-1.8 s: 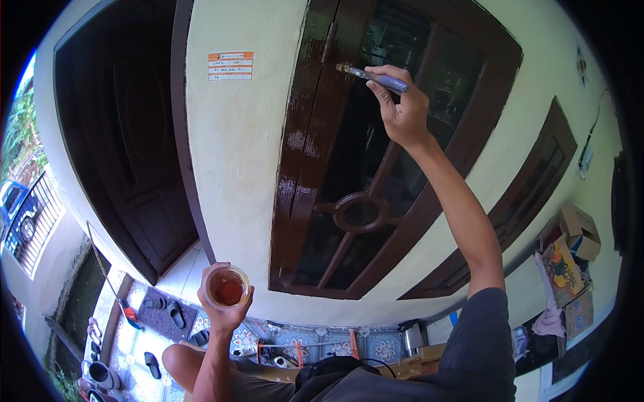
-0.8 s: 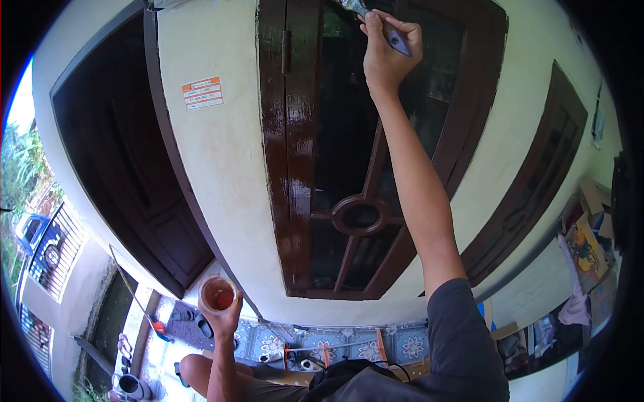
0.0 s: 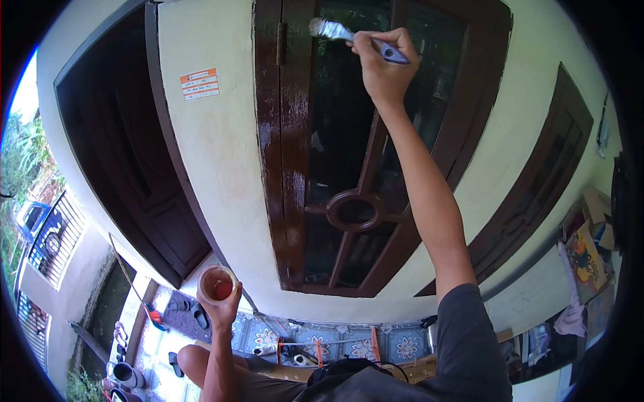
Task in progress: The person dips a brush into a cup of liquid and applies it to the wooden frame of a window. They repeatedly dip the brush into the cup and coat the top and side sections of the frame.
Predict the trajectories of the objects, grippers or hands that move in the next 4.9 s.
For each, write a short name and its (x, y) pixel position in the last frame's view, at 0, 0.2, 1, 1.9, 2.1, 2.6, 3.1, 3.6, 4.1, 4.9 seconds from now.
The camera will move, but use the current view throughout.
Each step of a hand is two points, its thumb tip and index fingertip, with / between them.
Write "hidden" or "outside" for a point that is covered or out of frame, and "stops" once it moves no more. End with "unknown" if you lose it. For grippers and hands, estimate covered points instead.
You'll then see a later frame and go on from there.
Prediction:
clear plastic cup: (217, 284) (213, 286) (209, 286) (206, 291) (207, 290) (209, 289) (207, 291) (206, 292) (204, 294) (215, 298)
paintbrush with purple handle: (356, 38) (373, 11) (354, 13) (329, 111) (327, 93) (308, 127) outside (298, 63) (293, 105) (284, 227)
left hand: (240, 282)/(217, 268) (236, 283)/(213, 270) (231, 281)/(209, 270) (228, 287)/(205, 274) (228, 285)/(204, 273) (230, 287)/(208, 271) (231, 288)/(205, 271) (227, 290)/(204, 272) (226, 292)/(201, 275) (235, 298)/(216, 280)
right hand: (358, 33)/(368, 39) (363, 1)/(375, 9) (345, 7)/(355, 10) (328, 110)/(341, 111) (326, 95)/(338, 95) (315, 134)/(306, 131) outside (291, 63)/(285, 53) outside (296, 263)/(297, 251)

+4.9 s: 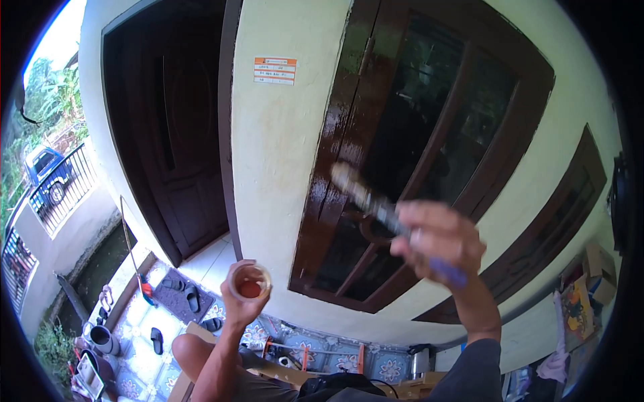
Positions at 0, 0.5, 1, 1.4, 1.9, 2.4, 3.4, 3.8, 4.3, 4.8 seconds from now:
clear plastic cup: (250, 282) (309, 307) (335, 328) (330, 325) (327, 318) (335, 321) (345, 324) stops
paintbrush with purple handle: (392, 217) (390, 314) (367, 327) (367, 311) (377, 305) (378, 318) (393, 333) stops
left hand: (271, 286)/(254, 265) (326, 314)/(314, 290) (344, 332)/(344, 308) (340, 328)/(338, 303) (340, 328)/(336, 300) (348, 328)/(340, 302) (361, 336)/(354, 310) (359, 336)/(351, 308) (358, 341)/(356, 313) (359, 337)/(351, 309)
right hand: (388, 251)/(410, 237) (397, 335)/(427, 313) (359, 333)/(368, 322) (364, 315)/(372, 305) (400, 289)/(396, 286) (380, 325)/(391, 316) (398, 341)/(411, 334) (396, 338)/(408, 332) (395, 333)/(399, 324) (398, 337)/(406, 329)

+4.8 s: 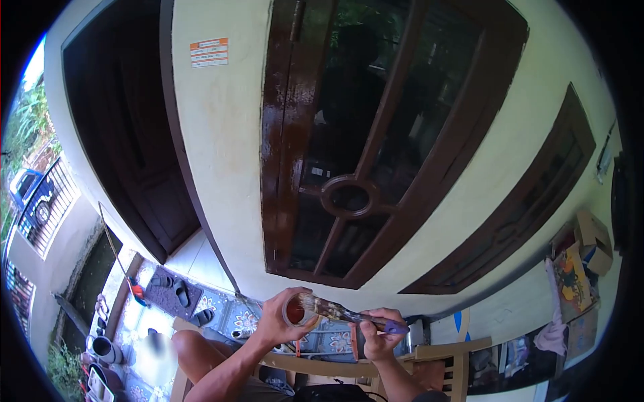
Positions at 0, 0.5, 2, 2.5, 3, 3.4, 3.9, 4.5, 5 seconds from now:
clear plastic cup: (299, 310) (298, 305) (293, 293) (235, 224) (209, 231) (220, 220) (216, 216) stops
paintbrush with purple handle: (352, 316) (349, 310) (345, 272) (379, 109) outside outside outside outside outside
left hand: (317, 322)/(306, 292) (319, 316)/(307, 288) (313, 301)/(298, 276) (261, 231)/(243, 207) (229, 237)/(212, 219) (238, 226)/(223, 205) (234, 224)/(220, 202) stops
right hand: (359, 322)/(368, 313) (361, 314)/(368, 308) (376, 271)/(364, 271) (414, 134)/(393, 132) outside outside outside outside (284, 6)/outside

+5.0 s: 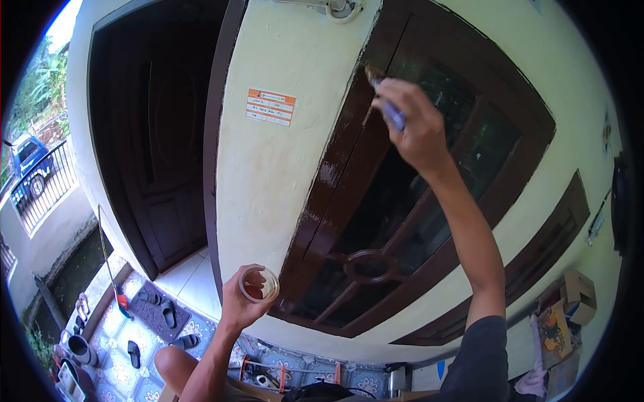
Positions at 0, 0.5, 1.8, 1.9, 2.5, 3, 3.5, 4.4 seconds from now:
paintbrush with purple handle: (382, 94) (393, 81) (390, 68) (399, 41) (395, 37) outside (411, 26) (390, 83)
left hand: (278, 294)/(262, 271) (278, 292)/(264, 270) (269, 294)/(252, 271) (271, 294)/(254, 271) (272, 294)/(256, 271) (272, 293)/(255, 270) (271, 293)/(255, 271) (264, 292)/(249, 271)
right hand: (383, 103)/(379, 89) (387, 86)/(386, 73) (386, 69)/(384, 58) (396, 45)/(393, 32) (390, 37)/(392, 31) outside (404, 28)/(407, 15) (387, 87)/(386, 75)

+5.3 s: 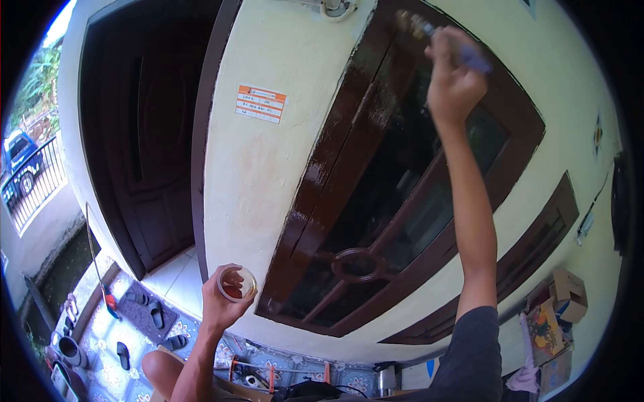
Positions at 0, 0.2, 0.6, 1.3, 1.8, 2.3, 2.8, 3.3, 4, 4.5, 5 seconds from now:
clear plastic cup: (236, 283) (242, 283) (251, 283) (243, 286) (236, 283) (240, 284) (241, 282) (248, 281) (246, 284) (249, 282) (238, 285)
paintbrush with purple handle: (441, 40) (486, 19) (473, 30) (490, 37) (503, 43) (497, 48) (503, 49) (474, 46) (486, 55) (503, 52) (503, 51)
left hand: (255, 293)/(239, 271) (261, 292)/(246, 270) (269, 291)/(254, 268) (262, 293)/(246, 272) (256, 290)/(240, 269) (259, 291)/(244, 269) (262, 290)/(247, 268) (266, 289)/(252, 268) (265, 291)/(250, 270) (267, 291)/(253, 269) (257, 292)/(241, 272)
right hand: (433, 38)/(443, 31) (472, 3)/(469, 4) (484, 28)/(488, 32) (474, 10)/(475, 16) (496, 29)/(496, 36) (486, 28)/(485, 39) (488, 25)/(492, 24) (470, 44)/(473, 39) (484, 48)/(487, 45) (497, 28)/(496, 33) outside/(458, 3)

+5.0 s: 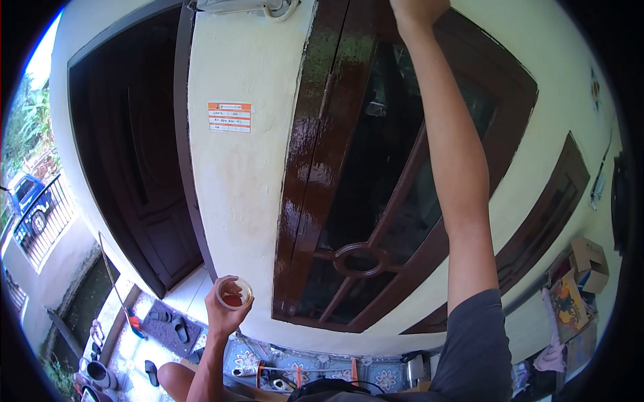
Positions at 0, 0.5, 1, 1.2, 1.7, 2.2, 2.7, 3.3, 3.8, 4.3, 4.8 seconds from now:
clear plastic cup: (234, 293) (235, 294) (241, 293) (244, 293) (245, 289) (244, 291) (247, 287) (243, 290) (245, 291) (239, 288) (240, 285)
paintbrush with purple handle: (462, 6) (462, 5) (461, 5) (467, 9) (481, 17) (494, 26) (481, 19) (464, 10) (497, 31) (458, 14) (462, 4)
left hand: (253, 299)/(236, 280) (253, 299)/(237, 281) (260, 300)/(244, 280) (263, 300)/(248, 280) (264, 296)/(248, 276) (262, 297)/(247, 278) (265, 293)/(250, 274) (262, 296)/(248, 276) (263, 296)/(249, 275) (259, 293)/(243, 274) (259, 290)/(244, 272)
right hand: outside outside outside outside outside (497, 18)/(499, 24) outside outside (501, 22)/(505, 26) (453, 9)/(461, 10) outside/(470, 1)

